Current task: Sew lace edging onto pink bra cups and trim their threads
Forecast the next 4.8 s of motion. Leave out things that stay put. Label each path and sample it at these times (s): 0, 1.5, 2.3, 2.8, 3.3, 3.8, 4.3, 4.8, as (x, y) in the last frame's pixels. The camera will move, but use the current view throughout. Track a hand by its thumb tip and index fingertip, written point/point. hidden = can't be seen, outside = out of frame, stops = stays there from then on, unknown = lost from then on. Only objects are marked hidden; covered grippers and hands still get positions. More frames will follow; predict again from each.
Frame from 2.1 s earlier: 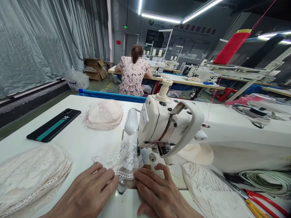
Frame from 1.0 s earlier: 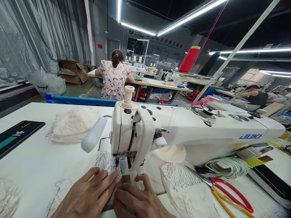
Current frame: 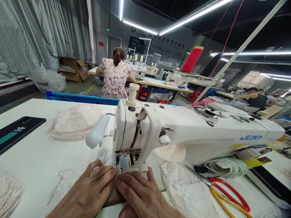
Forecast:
pale pink lace bra cup piece: (186, 190) (170, 190) (161, 166) stops
right hand: outside/(117, 184) (158, 194)/(155, 192) (128, 174)/(123, 168) (127, 175)/(124, 168) stops

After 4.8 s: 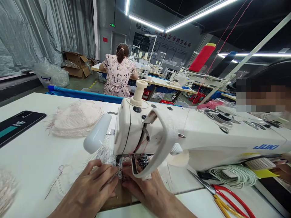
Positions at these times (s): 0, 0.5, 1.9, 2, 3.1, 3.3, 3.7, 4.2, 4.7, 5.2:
pale pink lace bra cup piece: (104, 158) (103, 157) (103, 159) (103, 159) (102, 155) (102, 152) (103, 166) hidden hidden hidden
pale pink lace bra cup piece: (166, 176) (166, 176) (166, 176) (166, 176) (166, 176) (166, 176) (178, 169) (165, 181) stops
left hand: (120, 182)/(119, 180) (120, 184)/(122, 177) (118, 184)/(118, 182) (118, 184)/(119, 181) (111, 175)/(116, 173) (111, 171)/(116, 167) (114, 147)/(109, 154) outside unknown
right hand: (125, 180)/(124, 171) (119, 191)/(122, 171) (118, 201)/(120, 176) (118, 202)/(121, 177) (117, 200)/(119, 175) (119, 200)/(123, 174) (157, 171)/(160, 177) unknown

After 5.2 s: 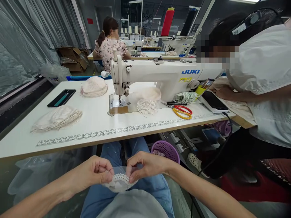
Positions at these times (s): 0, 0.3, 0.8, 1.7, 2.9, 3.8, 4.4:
pale pink lace bra cup piece: (120, 182) (125, 181) (120, 129) (124, 108) (123, 101) (124, 100) (119, 105)
left hand: (118, 181)/(115, 181) (127, 182)/(124, 183) (110, 124)/(106, 124) (120, 105)/(122, 108) (120, 102)/(122, 105) (121, 106)/(123, 106) (114, 113)/(118, 103)
right hand: (129, 187)/(129, 183) (132, 183)/(130, 180) (132, 131)/(133, 132) (126, 107)/(125, 107) (124, 106)/(123, 103) (123, 109)/(124, 105) (125, 106)/(123, 108)

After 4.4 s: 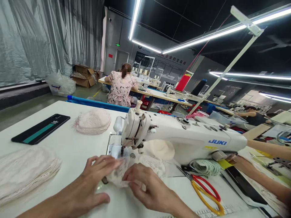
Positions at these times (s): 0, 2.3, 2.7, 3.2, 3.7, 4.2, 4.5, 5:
pale pink lace bra cup piece: (120, 172) hidden outside hidden hidden outside hidden hidden
pale pink lace bra cup piece: (152, 166) (154, 186) outside outside outside outside hidden hidden
right hand: (131, 180)/(126, 183) outside unknown

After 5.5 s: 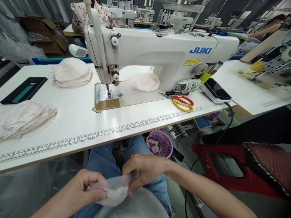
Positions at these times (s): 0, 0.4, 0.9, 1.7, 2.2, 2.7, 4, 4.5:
pale pink lace bra cup piece: (115, 187) (116, 186) (117, 186) (118, 184) (116, 186) (119, 184) (120, 179) (119, 182)
pale pink lace bra cup piece: (114, 195) (115, 193) (116, 193) (118, 190) (116, 193) (118, 189) (119, 183) (119, 187)
left hand: (109, 193)/(107, 198) (110, 188)/(108, 196) (118, 187)/(114, 196) (116, 190)/(112, 197) (117, 187)/(114, 198) (116, 189)/(114, 190) (118, 177)/(119, 184) (120, 179)/(120, 189)
right hand: (129, 205)/(128, 189) (131, 201)/(127, 189) (129, 200)/(128, 192) (133, 196)/(130, 190) (127, 197)/(124, 190) (127, 196)/(127, 187) (123, 184)/(129, 182) (124, 187)/(125, 184)

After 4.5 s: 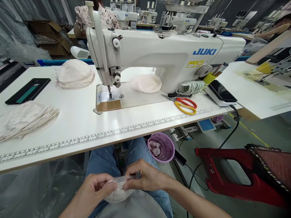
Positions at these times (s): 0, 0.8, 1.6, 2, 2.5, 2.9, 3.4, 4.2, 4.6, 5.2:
pale pink lace bra cup piece: (118, 187) (121, 189) (119, 188) (120, 189) (119, 189) (120, 188) (120, 190) (115, 192) (114, 186) (122, 173)
pale pink lace bra cup piece: (118, 192) (120, 194) (118, 192) (119, 196) (118, 196) (119, 194) (118, 197) (110, 202) (106, 195) (60, 126)
left hand: (119, 183)/(119, 193) (117, 186)/(117, 196) (123, 192)/(118, 201) (120, 189)/(116, 200) (120, 188)/(116, 198) (122, 188)/(118, 198) (123, 183)/(116, 198) (120, 184)/(114, 193) (113, 173)/(103, 191) (61, 102)/(57, 88)
right hand: (123, 192)/(124, 188) (128, 207)/(130, 194) (125, 206)/(126, 194) (128, 196)/(129, 192) (124, 191)/(125, 189) (125, 189)/(126, 189) (126, 188)/(126, 189) (121, 206)/(122, 186) (123, 183)/(125, 180) (135, 172)/(136, 168)

